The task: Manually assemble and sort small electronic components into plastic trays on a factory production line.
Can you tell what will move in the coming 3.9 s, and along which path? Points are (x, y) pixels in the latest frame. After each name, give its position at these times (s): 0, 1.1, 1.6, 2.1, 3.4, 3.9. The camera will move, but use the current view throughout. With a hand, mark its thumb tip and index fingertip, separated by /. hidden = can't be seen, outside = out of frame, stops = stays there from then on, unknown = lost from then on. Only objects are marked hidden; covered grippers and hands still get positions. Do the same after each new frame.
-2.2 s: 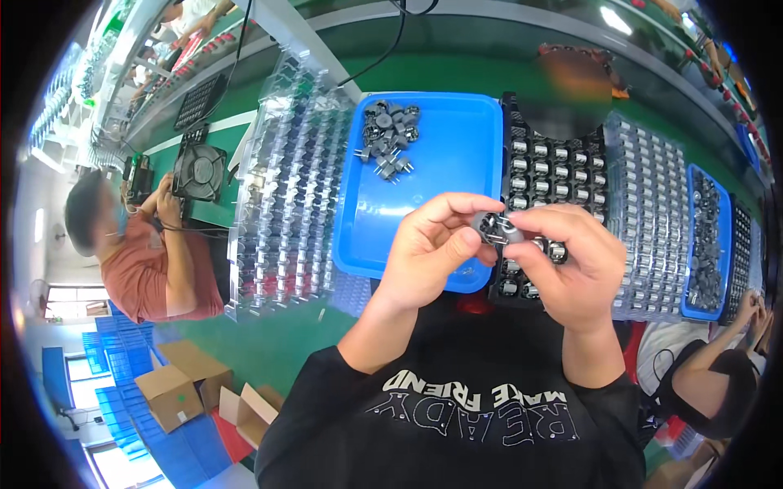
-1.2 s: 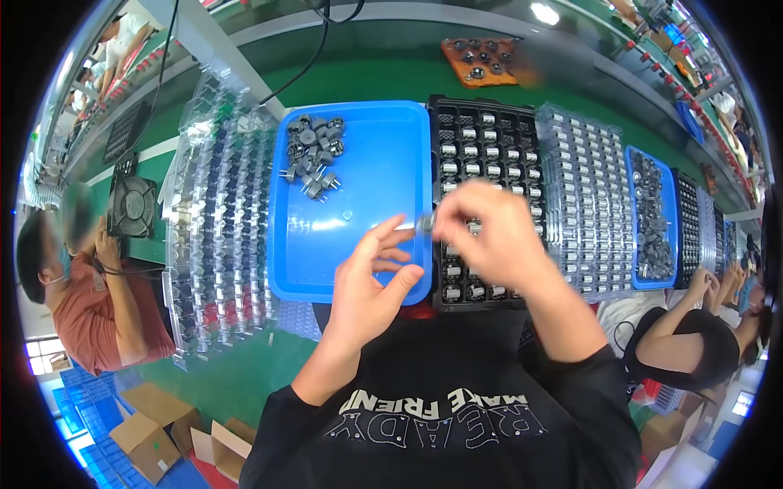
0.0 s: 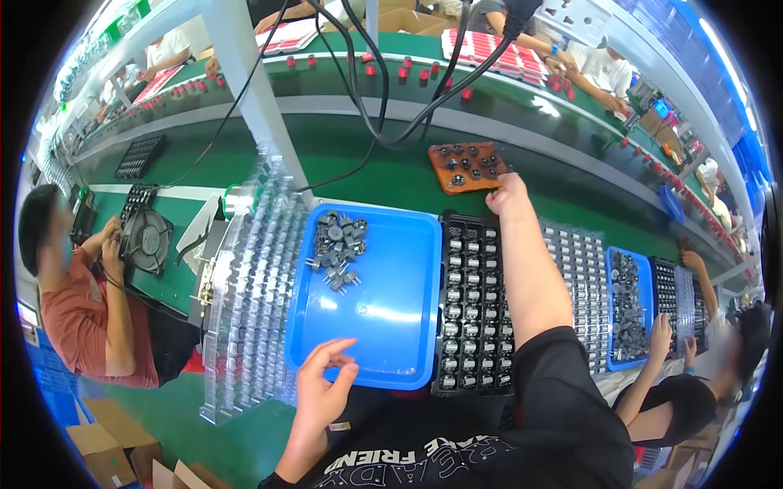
orange fixture board: (469, 167) (425, 281) (419, 323) (426, 350) (488, 111) (510, 109)
left hand: (354, 366)/(351, 342) (430, 322)/(378, 276) (395, 299)/(375, 264) (428, 243)/(417, 228) (357, 351)/(341, 322) (364, 353)/(349, 324)
right hand: (499, 175)/(498, 175) (462, 242)/(453, 228) (449, 263)/(445, 246) (448, 283)/(442, 258) (526, 111)/(520, 105) (528, 110)/(523, 107)

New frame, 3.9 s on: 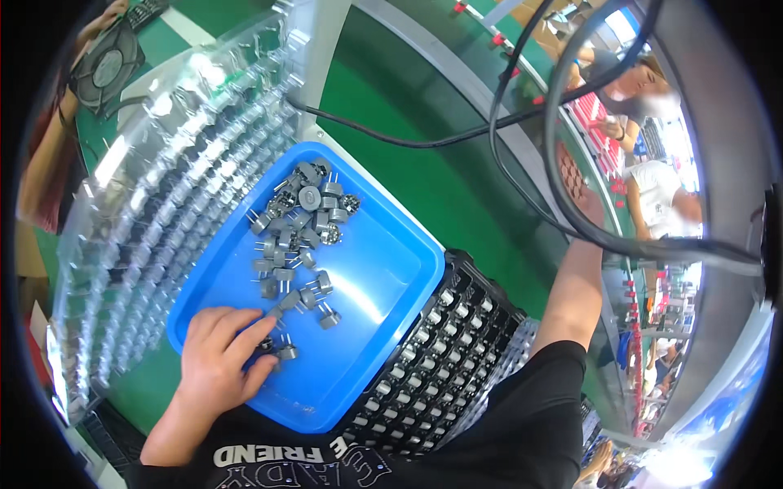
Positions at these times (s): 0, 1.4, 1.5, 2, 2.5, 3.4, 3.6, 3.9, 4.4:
orange fixture board: (570, 175) hidden hidden hidden hidden (619, 291) stops
grey round pronged plug base: hidden (309, 389) (318, 398) (355, 444) (356, 466) hidden hidden hidden hidden
small silver cylinder: hidden hidden (468, 427) (397, 452) (365, 465) hidden hidden hidden hidden
left hand: (270, 360)/(268, 323) (290, 398)/(315, 360) (305, 409)/(332, 371) (345, 444)/(367, 425) (350, 459)/(373, 442) (281, 346)/(294, 326) (281, 328)/(292, 317) (278, 330)/(294, 322) (263, 334)/(278, 326)
right hand: (580, 186)/(577, 179) (470, 428)/(473, 423) (469, 430)/(471, 423) (390, 456)/(404, 450) (349, 468)/(372, 467) (488, 312)/(487, 306) (491, 344)/(498, 336) (490, 408)/(500, 412) (488, 409)/(493, 404)

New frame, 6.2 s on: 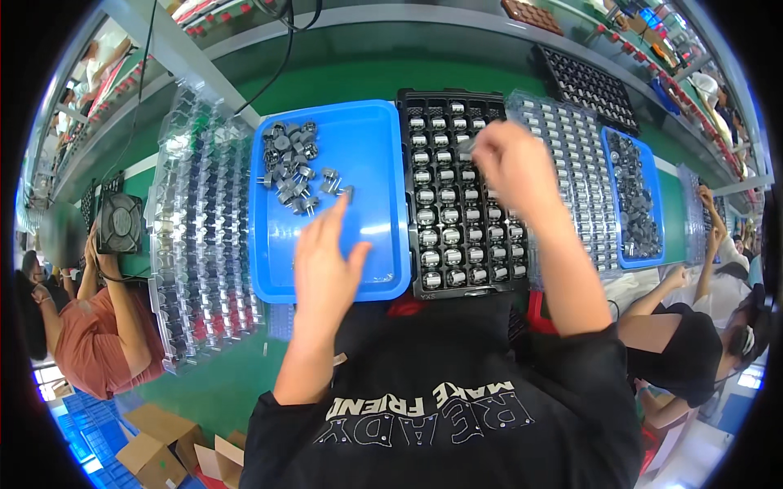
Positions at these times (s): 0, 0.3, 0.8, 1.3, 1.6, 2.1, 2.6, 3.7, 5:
grey round pronged plug base: hidden (312, 248) (326, 224) (340, 212) (353, 217) (383, 239) (387, 245) hidden (450, 103)
small silver cylinder: hidden hidden hidden hidden (539, 151) (392, 234) (395, 241) hidden hidden
left hand: (369, 249)/(357, 209) (316, 256)/(306, 237) (338, 234)/(331, 210) (334, 221)/(342, 190) (344, 229)/(349, 187) (370, 247)/(369, 202) (379, 257)/(379, 212) (347, 179)/(341, 168) (339, 236)/(325, 214)
right hand: (473, 170)/(474, 168) (512, 127)/(511, 125) (538, 135)/(550, 132) (551, 141)/(553, 138) (541, 142)/(533, 139) (388, 261)/(402, 222) (383, 269)/(398, 230) (449, 102)/(449, 97) (454, 111)/(452, 96)

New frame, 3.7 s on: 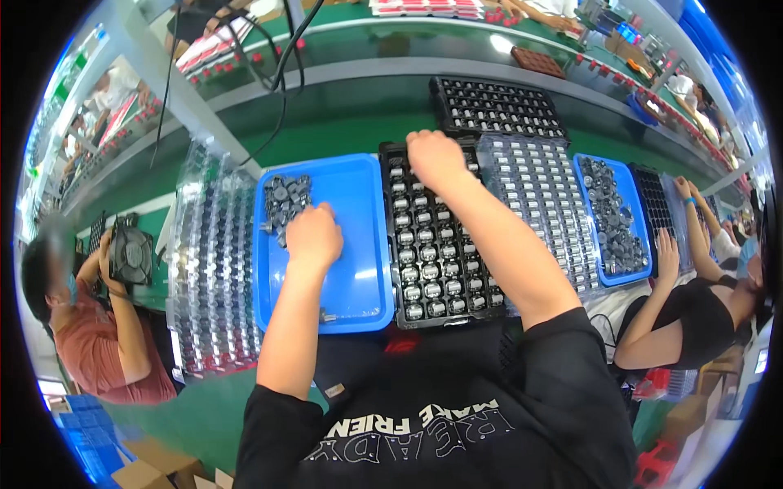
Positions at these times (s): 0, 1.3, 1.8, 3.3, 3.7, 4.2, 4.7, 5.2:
grey round pronged plug base: hidden (419, 153) (409, 138) hidden hidden hidden hidden hidden
grey round pronged plug base: hidden hidden hidden hidden (347, 234) (338, 264) (309, 271) (307, 270)
left hand: (331, 229)/(325, 219) (322, 277)/(309, 259) (343, 264)/(336, 246) (356, 262)/(344, 242) (349, 241)/(344, 231) (336, 265)/(337, 252) (316, 277)/(309, 257) (305, 275)/(304, 252)
right hand: (418, 152)/(418, 148) (423, 160)/(420, 147) (411, 139)/(408, 131) (418, 156)/(420, 153) (413, 154)/(413, 152) (418, 157)/(418, 154) (485, 145)/(504, 145) (493, 147)/(492, 142)

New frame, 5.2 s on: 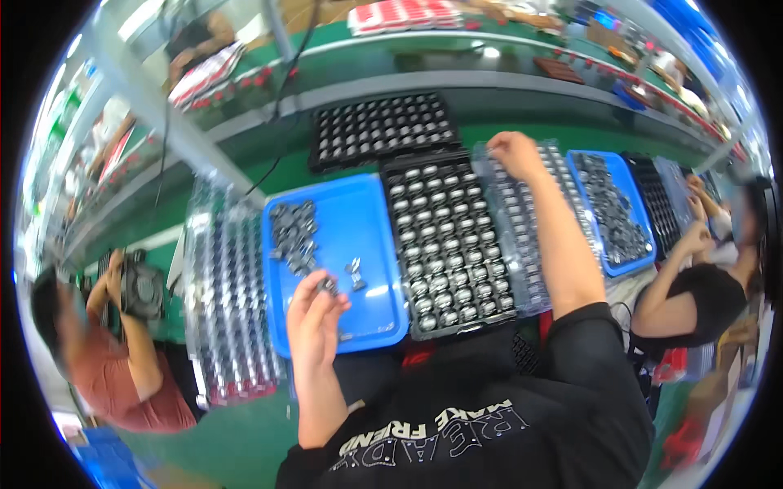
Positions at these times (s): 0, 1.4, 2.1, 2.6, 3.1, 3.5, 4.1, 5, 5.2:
grey round pronged plug base: (328, 286) (400, 294) (382, 301) (380, 300) (390, 297) (467, 168) hidden hidden hidden
small silver cylinder: hidden (402, 292) (386, 297) (386, 297) (393, 293) hidden hidden hidden hidden
grey round pronged plug base: hidden (356, 263) (356, 263) (356, 263) (356, 263) (356, 263) (346, 243) (362, 285) (367, 295)
small silver cylinder: hidden hidden hidden hidden hidden hidden hidden (421, 272) (383, 289)
left hand: (326, 291)/(323, 269) (392, 303)/(396, 277) (379, 311)/(383, 279) (379, 308)/(380, 280) (391, 311)/(388, 283) (366, 278)/(353, 248) (344, 248)/(347, 239) (357, 290)/(373, 259) (366, 303)/(378, 268)
right hand: (497, 152)/(496, 147) (396, 311)/(399, 285) (387, 318)/(391, 290) (386, 316)/(389, 294) (400, 306)/(406, 290) (471, 170)/(471, 167) (502, 164)/(514, 160) (426, 277)/(420, 257) (387, 308)/(388, 280)

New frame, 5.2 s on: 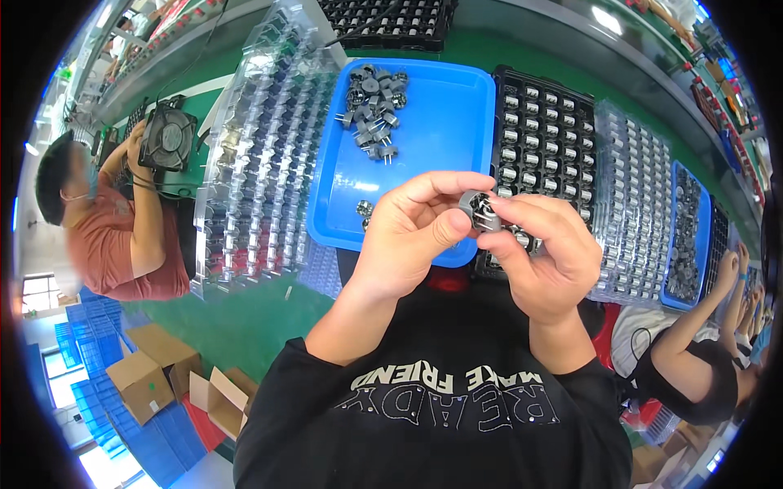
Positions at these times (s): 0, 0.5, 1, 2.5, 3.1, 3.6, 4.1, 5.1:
grey round pronged plug base: (477, 209) (474, 210) (587, 109) hidden hidden hidden hidden hidden
grey round pronged plug base: hidden hidden hidden (430, 141) (479, 203) (489, 219) (484, 220) hidden
small silver cylinder: hidden hidden hidden (600, 144) (511, 220) (501, 222) (493, 223) hidden
left hand: (465, 219)/(481, 178) (470, 226)/(473, 184) (389, 160)/(378, 140) (415, 139)/(434, 119) (459, 195)/(474, 168) (482, 228)/(479, 172) (478, 232)/(473, 185) (477, 321)/(490, 293)
right hand: (482, 233)/(501, 199) (481, 225)/(495, 206) (596, 112)/(595, 110) (610, 140)/(606, 129) (501, 234)/(519, 200) (484, 245)/(510, 211) (477, 242)/(501, 212) (512, 75)/(511, 73)

